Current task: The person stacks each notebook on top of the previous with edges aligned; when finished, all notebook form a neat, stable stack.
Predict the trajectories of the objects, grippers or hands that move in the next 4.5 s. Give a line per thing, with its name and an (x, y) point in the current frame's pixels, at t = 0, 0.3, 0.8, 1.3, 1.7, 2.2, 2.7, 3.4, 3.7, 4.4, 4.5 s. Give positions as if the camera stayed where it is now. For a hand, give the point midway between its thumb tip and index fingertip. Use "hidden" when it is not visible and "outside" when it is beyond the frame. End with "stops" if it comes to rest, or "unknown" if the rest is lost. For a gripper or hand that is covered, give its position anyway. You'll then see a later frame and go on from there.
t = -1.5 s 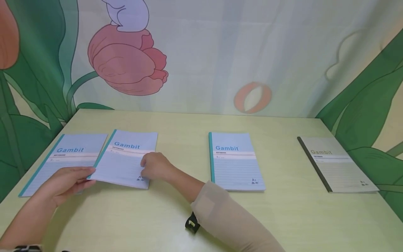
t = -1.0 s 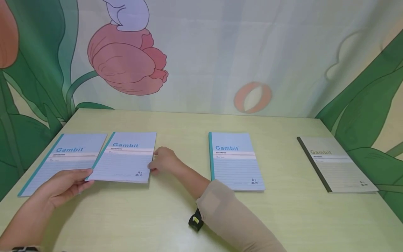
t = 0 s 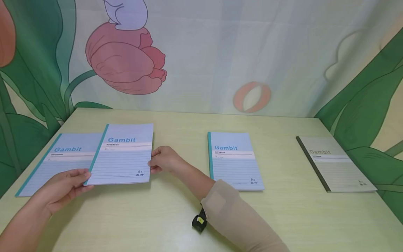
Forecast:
light blue Gambit notebook with teal spine: (123, 154) (125, 154) (130, 154) (135, 155) (141, 154) (146, 153) (153, 154) (161, 153) (166, 154) (173, 155) (173, 156)
left hand: (102, 170) (106, 171) (110, 173) (114, 175) (119, 174) (124, 174) (130, 174) (139, 173) (144, 174) (152, 177) (153, 177)
right hand: (153, 160) (156, 160) (161, 161) (166, 161) (171, 161) (176, 162) (182, 162) (189, 161) (193, 161) (199, 162) (200, 162)

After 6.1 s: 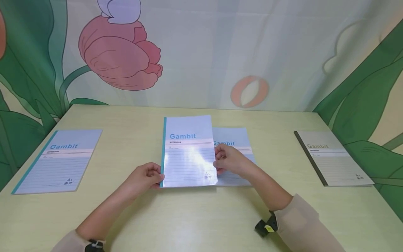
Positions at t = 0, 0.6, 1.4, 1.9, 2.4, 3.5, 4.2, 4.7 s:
light blue Gambit notebook with teal spine: (188, 150) (196, 152) (202, 152) (208, 151) (215, 149) (229, 148) (234, 150) (234, 152)
left hand: (166, 171) (173, 172) (179, 172) (184, 170) (191, 167) (206, 165) (209, 167) (209, 168)
right hand: (213, 158) (219, 159) (224, 159) (230, 159) (236, 157) (249, 156) stops

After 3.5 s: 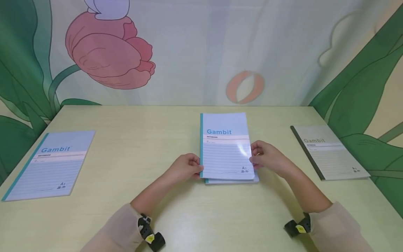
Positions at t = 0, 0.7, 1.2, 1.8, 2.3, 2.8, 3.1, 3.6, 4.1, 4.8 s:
left hand: (202, 164) (206, 165) (206, 166) (207, 167) (206, 166) (205, 167) (206, 167) (205, 167) (200, 169) (181, 158)
right hand: (246, 153) (249, 153) (249, 153) (248, 154) (248, 155) (248, 156) (247, 156) (248, 156) (247, 146) (228, 141)

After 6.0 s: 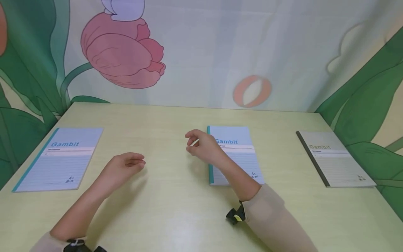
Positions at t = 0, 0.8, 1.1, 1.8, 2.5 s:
left hand: (149, 158) (130, 158) (120, 158) (95, 160) (72, 158)
right hand: (187, 142) (154, 147) (141, 149) (111, 156) (96, 165)

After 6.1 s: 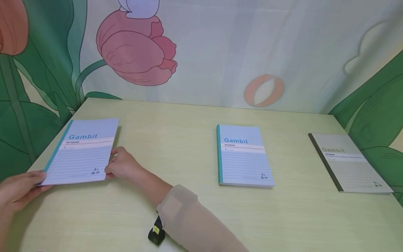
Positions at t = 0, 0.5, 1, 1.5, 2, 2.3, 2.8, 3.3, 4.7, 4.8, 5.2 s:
light blue Gambit notebook with teal spine: (81, 150) (89, 149) (96, 147) (103, 146) (110, 145) (114, 145) (120, 144) (127, 144) (147, 145) (149, 145) (155, 145)
right hand: (116, 159) (123, 158) (131, 156) (137, 155) (144, 156) (149, 157) (155, 156) (161, 157) (178, 159) (179, 159) (185, 158)

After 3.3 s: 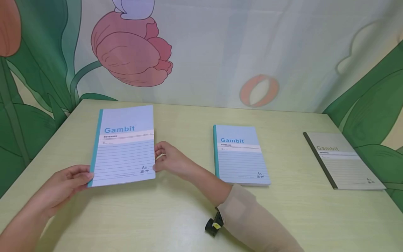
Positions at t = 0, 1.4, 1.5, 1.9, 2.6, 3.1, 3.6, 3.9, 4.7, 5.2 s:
light blue Gambit notebook with teal spine: (123, 145) (143, 146) (145, 146) (151, 145) (159, 145) (165, 146) (171, 146) (176, 147) (186, 148) (193, 147)
left hand: (103, 169) (123, 170) (125, 169) (130, 168) (138, 167) (144, 168) (150, 168) (154, 168) (163, 168) (169, 166)
right hand: (157, 158) (175, 159) (176, 159) (181, 158) (189, 159) (194, 160) (199, 160) (203, 162) (212, 164) (219, 164)

